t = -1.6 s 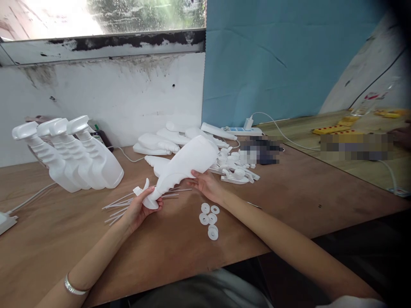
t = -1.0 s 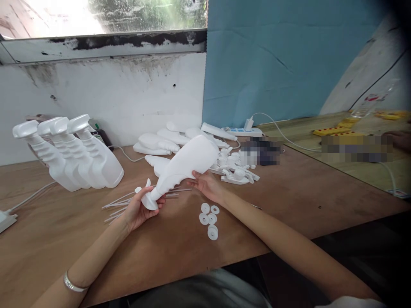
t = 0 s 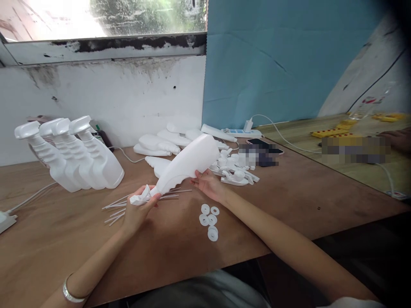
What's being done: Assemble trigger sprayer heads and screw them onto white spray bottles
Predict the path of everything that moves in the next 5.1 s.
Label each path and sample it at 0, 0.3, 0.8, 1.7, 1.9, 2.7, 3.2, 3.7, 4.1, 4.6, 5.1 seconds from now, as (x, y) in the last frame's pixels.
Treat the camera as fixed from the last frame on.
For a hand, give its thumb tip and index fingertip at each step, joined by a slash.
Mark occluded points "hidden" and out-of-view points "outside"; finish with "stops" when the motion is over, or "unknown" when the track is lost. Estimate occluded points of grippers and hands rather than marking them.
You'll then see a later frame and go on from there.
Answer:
white plastic spray bottle: (189, 160) (189, 165) (190, 172) (190, 173) (191, 172) (205, 173) (210, 178) (212, 176) (209, 176) (210, 177) (209, 180)
white trigger sprayer head: (142, 198) (145, 205) (154, 211) (152, 208) (153, 209) (150, 208) (157, 217) (158, 217) (160, 217) (160, 218) (156, 213)
left hand: (160, 193)/(158, 189) (160, 199)/(158, 184) (164, 203)/(164, 187) (165, 201)/(164, 189) (165, 204)/(165, 190) (170, 206)/(172, 210) (177, 219)/(174, 226) (176, 223)/(175, 226) (177, 222)/(176, 224) (176, 223)/(177, 223) (171, 217)/(173, 227)
right hand: (195, 171)/(196, 169) (195, 171)/(196, 167) (198, 166)/(195, 165) (197, 166)/(194, 166) (198, 165)/(195, 166) (176, 201)/(169, 192) (176, 196)/(167, 193) (181, 194)/(175, 199) (180, 195)/(171, 196) (182, 194)/(176, 198) (179, 197)/(170, 194)

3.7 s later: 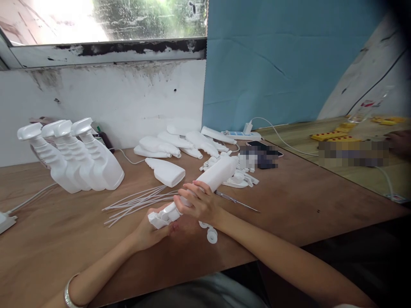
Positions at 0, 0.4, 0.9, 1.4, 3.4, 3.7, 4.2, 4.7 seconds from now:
white plastic spray bottle: (211, 178) (209, 178) (209, 179) (209, 182) hidden (125, 163) stops
white trigger sprayer head: (158, 219) (159, 219) (160, 220) (156, 215) hidden (91, 124) (103, 125) (104, 125)
right hand: (180, 196)/(174, 200) (179, 197)/(170, 198) (182, 196)/(176, 199) (178, 199)/(170, 196) (181, 198)/(171, 186) stops

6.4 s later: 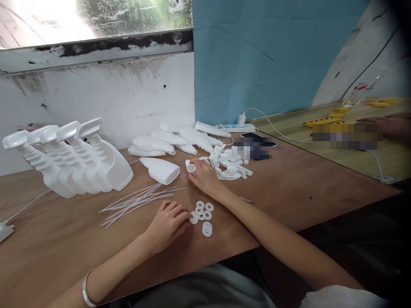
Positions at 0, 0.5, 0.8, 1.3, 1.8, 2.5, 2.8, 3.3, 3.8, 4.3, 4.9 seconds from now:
white trigger sprayer head: (191, 167) (172, 192) (177, 198) (175, 201) (172, 201) (172, 201) (172, 200) (173, 201) (174, 202) (175, 202) (178, 203)
white ring gasket: (192, 216) (179, 207) (171, 202) (169, 201) (169, 200) (169, 200) (170, 200) (170, 199) (169, 200) hidden hidden
thin white dip tube: hidden hidden hidden hidden hidden hidden hidden hidden hidden (154, 194) (154, 174)
left hand: (189, 223)/(193, 219) (186, 220)/(189, 221) (168, 200)/(173, 198) (166, 195)/(166, 195) (171, 200)/(168, 200) (172, 201)/(169, 201) (171, 201)/(170, 202) (171, 204)/(170, 200) (171, 205)/(171, 201) (171, 205)/(172, 204) (175, 208)/(174, 202)
right hand: (193, 172)/(190, 165) (176, 198)/(171, 189) (175, 204)/(168, 192) (174, 207)/(167, 193) (175, 203)/(172, 200) (174, 204)/(173, 201) (173, 203)/(173, 201) (172, 206)/(170, 196) (173, 211)/(169, 193) (178, 191)/(179, 189) (179, 177)/(179, 181)

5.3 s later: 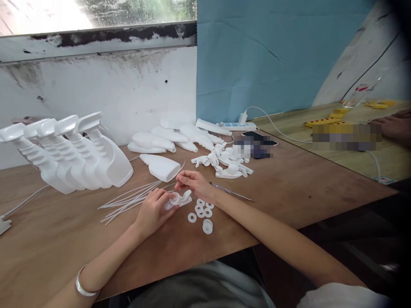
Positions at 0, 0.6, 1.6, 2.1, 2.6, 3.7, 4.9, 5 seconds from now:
thin white dip tube: (181, 169) (186, 169) (187, 168) (187, 169) (184, 168) (180, 165) (137, 171) (137, 171)
right hand: (178, 177)/(177, 181) (180, 182)/(175, 181) (185, 185)/(193, 185) (193, 182)/(195, 184) (181, 170)/(183, 178) (174, 188)/(176, 190) (170, 195)/(171, 202) (170, 194)/(172, 201)

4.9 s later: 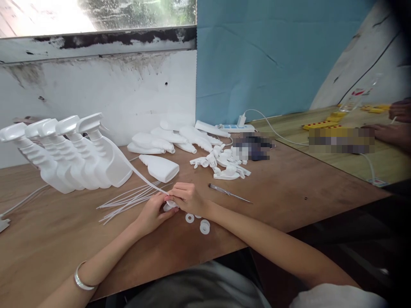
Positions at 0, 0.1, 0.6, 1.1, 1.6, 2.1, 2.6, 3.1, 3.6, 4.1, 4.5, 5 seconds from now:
white trigger sprayer head: (170, 205) (170, 205) (171, 204) (170, 205) (173, 199) (173, 200) (173, 198) (172, 196) (136, 187) (127, 182) (119, 178) (138, 182)
thin white dip tube: (136, 171) (136, 171) (146, 174) (137, 177) (155, 170) (148, 163) (160, 159) (192, 172) (146, 155) (152, 158) (156, 160) (150, 180)
white plastic spray bottle: (161, 168) (161, 168) (161, 168) (161, 168) (161, 168) (161, 167) (168, 167) (168, 166) (184, 160) (226, 141) (231, 141) (191, 163)
left hand: (177, 208)/(173, 207) (178, 207)/(175, 206) (178, 207)/(173, 205) (178, 208)/(174, 205) (174, 205)/(171, 203) (175, 206)/(171, 201) (173, 202)/(171, 193) (166, 192)/(163, 178) (133, 181)/(134, 182) unknown
right hand: (168, 195)/(169, 202) (169, 194)/(170, 201) (169, 195)/(170, 202) (168, 197)/(168, 202) (180, 175)/(171, 174) (173, 186)/(168, 172) (184, 179)/(181, 167) (185, 175)/(182, 163) (198, 155)/(201, 145) (261, 130)/(254, 135) (269, 131)/(259, 138) (218, 144)/(215, 145)

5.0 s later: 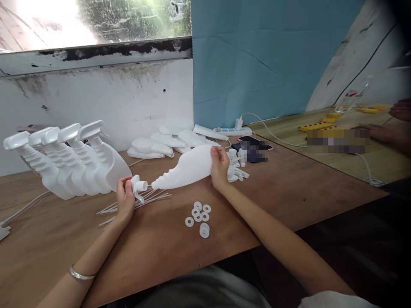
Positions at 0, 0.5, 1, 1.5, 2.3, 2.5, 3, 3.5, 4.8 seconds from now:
white trigger sprayer head: (137, 187) (142, 195) (141, 194) (143, 196) (144, 196) (144, 196) (144, 197) (141, 196) (144, 193)
left hand: (129, 180)/(132, 179) (146, 182)/(146, 184) (149, 185)/(144, 182) (147, 183)/(147, 184) (150, 188)/(148, 182) (149, 185)/(149, 183) (148, 187)/(147, 184) (146, 185)/(146, 181) (153, 189)/(149, 186)
right hand: (215, 148)/(212, 149) (208, 154)/(207, 154) (207, 156)/(207, 154) (209, 154)/(207, 154) stops

